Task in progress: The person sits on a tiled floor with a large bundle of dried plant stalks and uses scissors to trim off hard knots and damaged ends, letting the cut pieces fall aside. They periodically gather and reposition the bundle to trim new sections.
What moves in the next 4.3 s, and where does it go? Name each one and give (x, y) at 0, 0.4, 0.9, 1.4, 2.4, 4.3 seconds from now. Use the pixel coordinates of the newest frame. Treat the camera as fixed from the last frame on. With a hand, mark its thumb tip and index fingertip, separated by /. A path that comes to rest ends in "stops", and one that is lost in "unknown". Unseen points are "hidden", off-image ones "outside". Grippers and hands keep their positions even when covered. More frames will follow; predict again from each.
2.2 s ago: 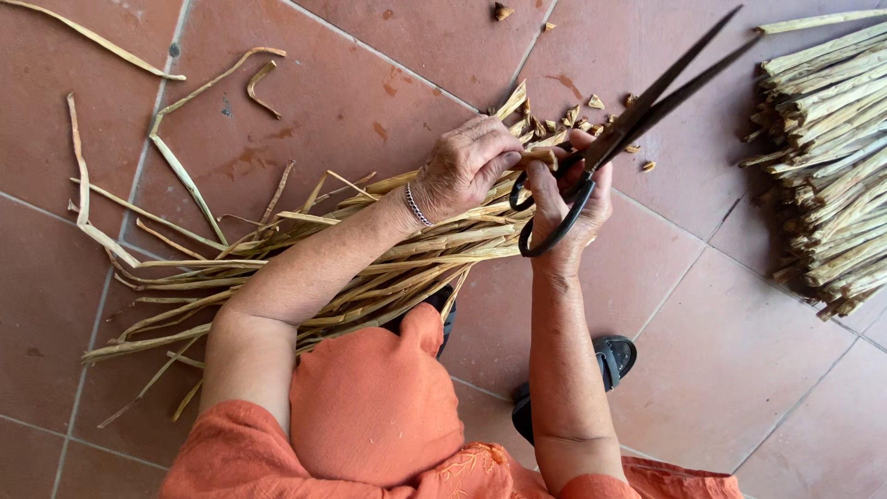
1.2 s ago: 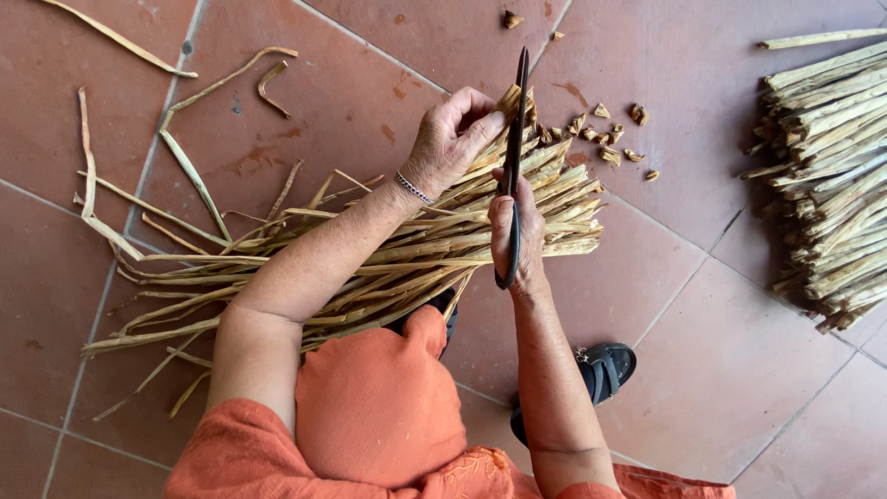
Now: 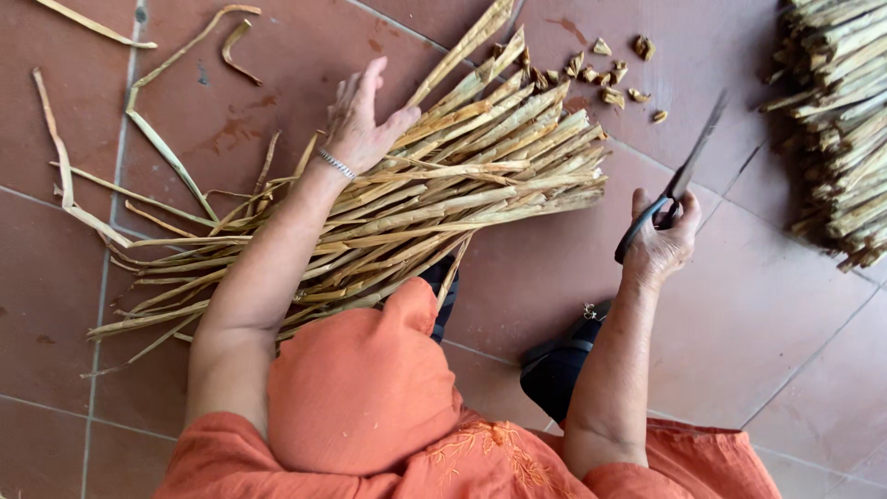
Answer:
large black scissors: (672, 191) (642, 194) (628, 201) stops
bundle of long dried stalks: (395, 201) (395, 207) (398, 201) (404, 202) (352, 184) (309, 7)
left hand: (417, 116)/(382, 60) (418, 201)/(393, 105) (410, 113)/(393, 117) (432, 194)/(389, 122) (418, 187)/(418, 156) outside
right hand: (637, 193)/(675, 192) (612, 222)/(655, 201) (558, 229)/(567, 242) (470, 222)/(464, 219) (426, 176)/(409, 126) (317, 22)/outside

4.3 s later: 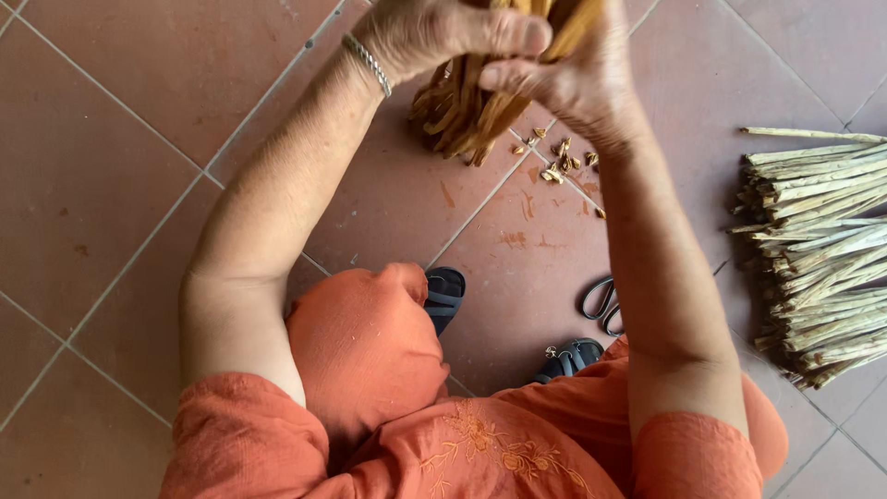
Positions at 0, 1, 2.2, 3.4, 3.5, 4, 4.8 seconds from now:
large black scissors: (604, 305) (604, 305) (633, 289) (644, 289) (647, 279) (508, 207) (512, 180)
bundle of long dried stalks: (492, 69) (384, 59) (387, 192) (401, 189) (399, 189) (397, 194) (404, 190)
left hand: (534, 59)/(532, 8) (358, 131)/(378, 57) (391, 217)/(387, 190) (444, 134)/(436, 118) (444, 144)/(439, 131) (437, 146)/(434, 141) (447, 160)/(446, 155)
right hand: (482, 82)/outside (473, 83)/(410, 37) (608, 303)/(631, 304) (634, 303)/(641, 310) (647, 291)/(636, 295) (509, 238)/(492, 229) (502, 214)/(499, 197)

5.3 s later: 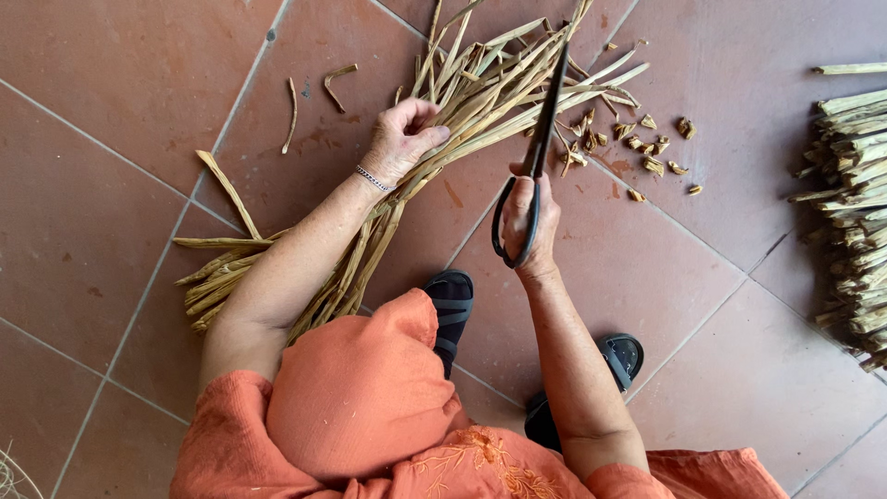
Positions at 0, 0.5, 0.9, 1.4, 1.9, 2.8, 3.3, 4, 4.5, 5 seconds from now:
large black scissors: (534, 164) (552, 192) (565, 173) (572, 155) (612, 152) (612, 183) (584, 211) (500, 195) (490, 222) (492, 210)
left hand: (449, 134)/(442, 118) (454, 135)/(449, 118) (446, 141)/(454, 138) (447, 152)/(453, 153) (448, 159)/(455, 156) (449, 139)/(455, 136) (432, 123)/(427, 119) (426, 113)/(430, 113) (438, 109)/(415, 108) (429, 113)/(429, 108)
right hand: (524, 177)/(516, 169) (553, 202)/(536, 188) (584, 195)/(552, 162) (577, 167)/(550, 158) (644, 174)/(590, 139) (601, 221)/(587, 172) (564, 234)/(562, 190) (501, 198)/(479, 198) (502, 211)/(472, 225) (500, 216)/(476, 209)

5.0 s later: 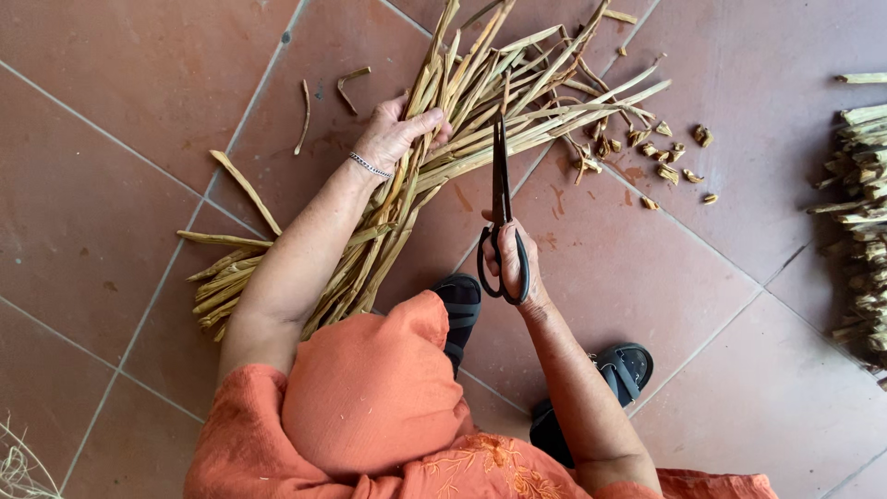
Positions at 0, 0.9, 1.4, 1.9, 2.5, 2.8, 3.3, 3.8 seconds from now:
large black scissors: (502, 215) (509, 134) (521, 161) (477, 219) (491, 192) (497, 174) (494, 191) (476, 184)
left hand: (441, 116)/(441, 111) (417, 126)/(415, 127) (406, 104)/(400, 98) (395, 86)/(399, 100) (413, 106)/(411, 107) (442, 137)/(443, 128) (434, 127)/(432, 125) (433, 127)/(431, 126)
right hand: (510, 221)/(486, 213) (530, 138)/(493, 127) (526, 169)/(500, 174) (473, 232)/(474, 219) (486, 205)/(480, 197) (504, 183)/(479, 181) (502, 194)/(481, 188) (478, 187)/(466, 191)

